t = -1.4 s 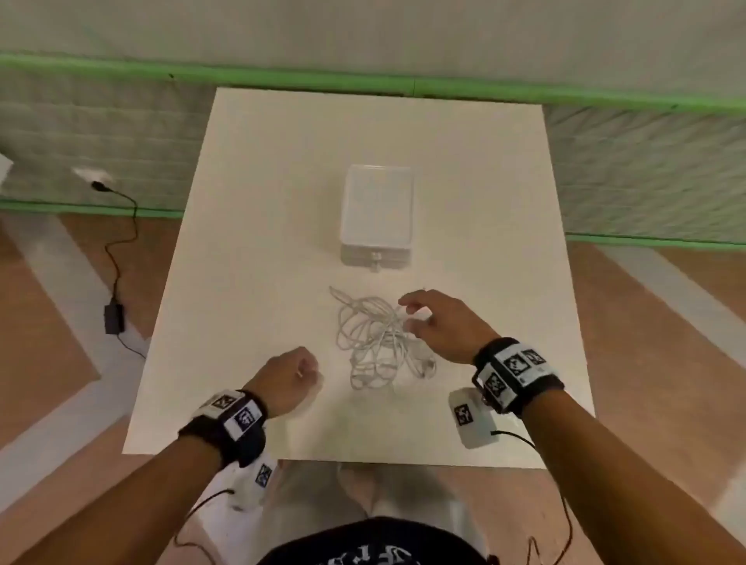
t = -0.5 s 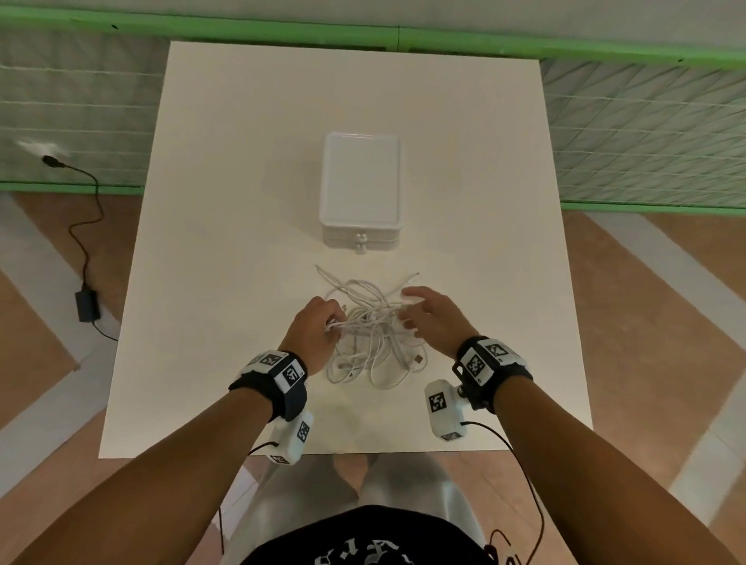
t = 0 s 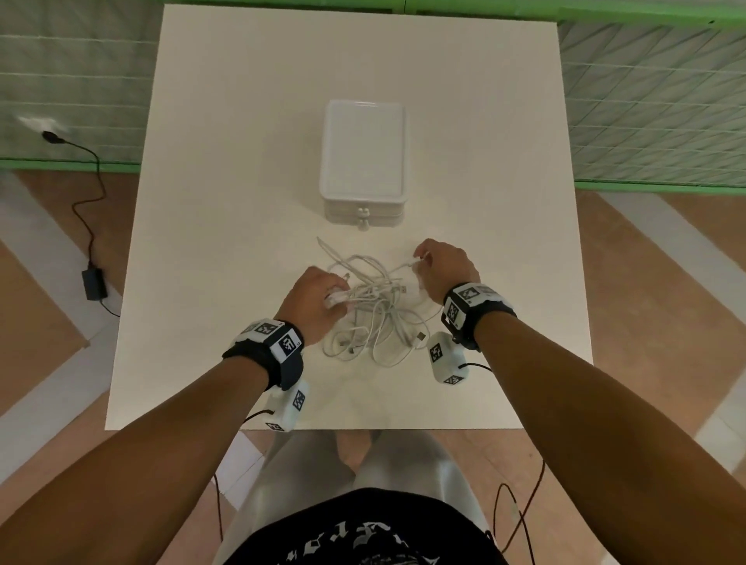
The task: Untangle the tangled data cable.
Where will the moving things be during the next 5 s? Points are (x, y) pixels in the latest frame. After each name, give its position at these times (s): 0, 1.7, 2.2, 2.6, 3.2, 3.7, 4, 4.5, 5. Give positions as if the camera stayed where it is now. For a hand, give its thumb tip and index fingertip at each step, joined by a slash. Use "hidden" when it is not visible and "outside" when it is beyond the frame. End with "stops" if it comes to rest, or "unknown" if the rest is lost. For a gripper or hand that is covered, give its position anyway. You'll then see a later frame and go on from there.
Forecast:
bunch of white data cables: (373, 310) (378, 300) (388, 295) hidden hidden hidden (371, 303) stops
left hand: (349, 303)/(348, 290) (363, 271)/(367, 272) (351, 272)/(356, 274) unknown
right hand: (419, 262)/(414, 258) outside (538, 119)/(511, 124) unknown

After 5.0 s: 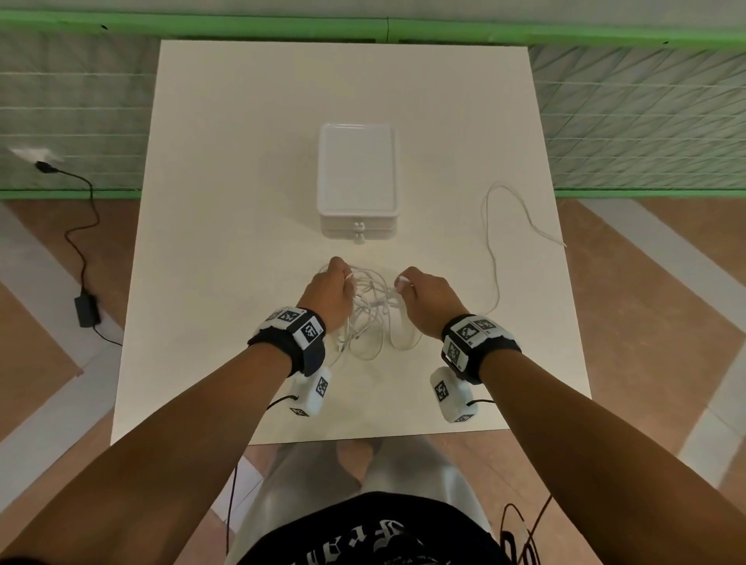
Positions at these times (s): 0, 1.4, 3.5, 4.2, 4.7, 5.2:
bunch of white data cables: (375, 312) (375, 292) hidden (387, 280) (358, 290) (354, 291)
left hand: (349, 276)/(347, 279) (373, 281)/(358, 250) unknown
right hand: (405, 280)/(400, 286) (396, 259)/(390, 266) unknown

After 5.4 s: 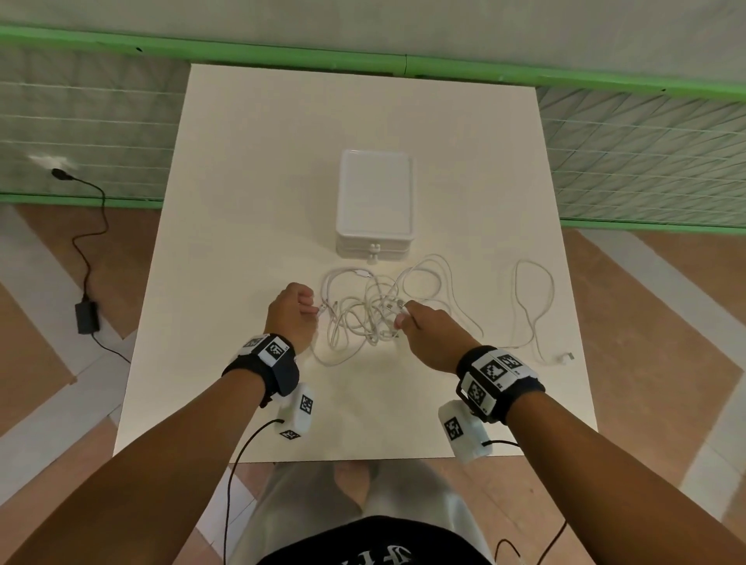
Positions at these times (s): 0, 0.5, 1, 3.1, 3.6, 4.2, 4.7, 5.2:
bunch of white data cables: (368, 311) (372, 309) (374, 312) (404, 300) (398, 290) hidden hidden hidden
left hand: (306, 314)/(311, 298) (319, 302)/(325, 309) (367, 291)/(361, 301) (377, 316)/(389, 306) (383, 300)/(379, 291) unknown
right hand: (405, 314)/(404, 331) (404, 307)/(397, 324) (388, 290)/(379, 304) unknown

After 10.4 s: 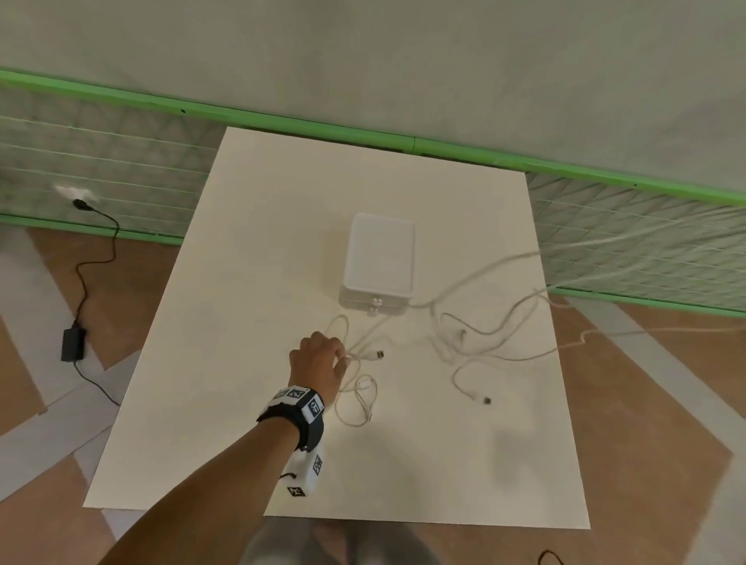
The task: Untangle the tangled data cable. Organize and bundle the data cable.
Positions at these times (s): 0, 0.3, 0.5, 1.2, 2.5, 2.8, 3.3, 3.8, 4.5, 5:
bunch of white data cables: hidden hidden hidden (437, 337) (506, 324) (449, 311) (445, 319) (444, 326) (436, 321) (427, 313)

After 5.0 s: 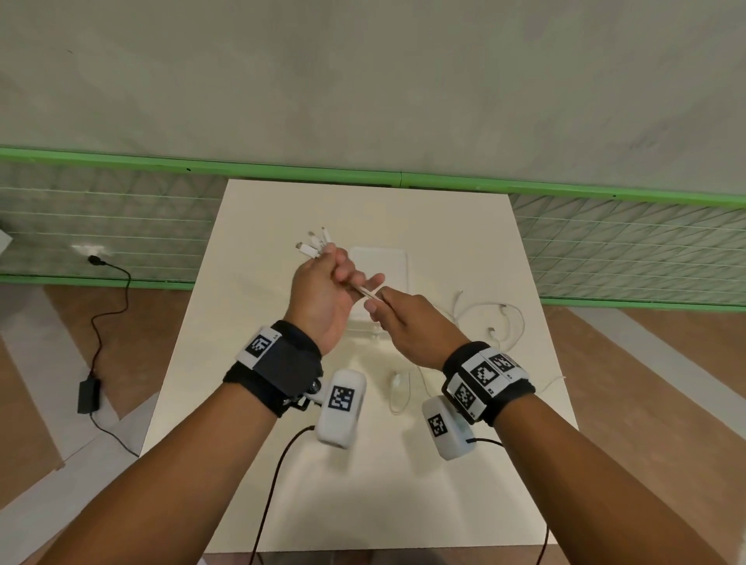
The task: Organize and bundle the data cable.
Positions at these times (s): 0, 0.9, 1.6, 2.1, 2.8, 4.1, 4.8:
bunch of white data cables: (420, 338) (367, 287) (374, 291) (374, 329) (339, 319) (403, 353) (363, 317)
left hand: (330, 249)/(339, 261) (153, 134)/(143, 129) (132, 110)/(121, 103) (169, 116)/(171, 118) (314, 194)/(323, 219) (373, 331)/(356, 361) (380, 295)/(372, 326)
right hand: (371, 301)/(380, 320) (518, 392)/(525, 405) (545, 393)/(566, 429) (523, 409)/(547, 420) (330, 276)/(325, 276) (385, 322)/(388, 335) (371, 328)/(370, 346)

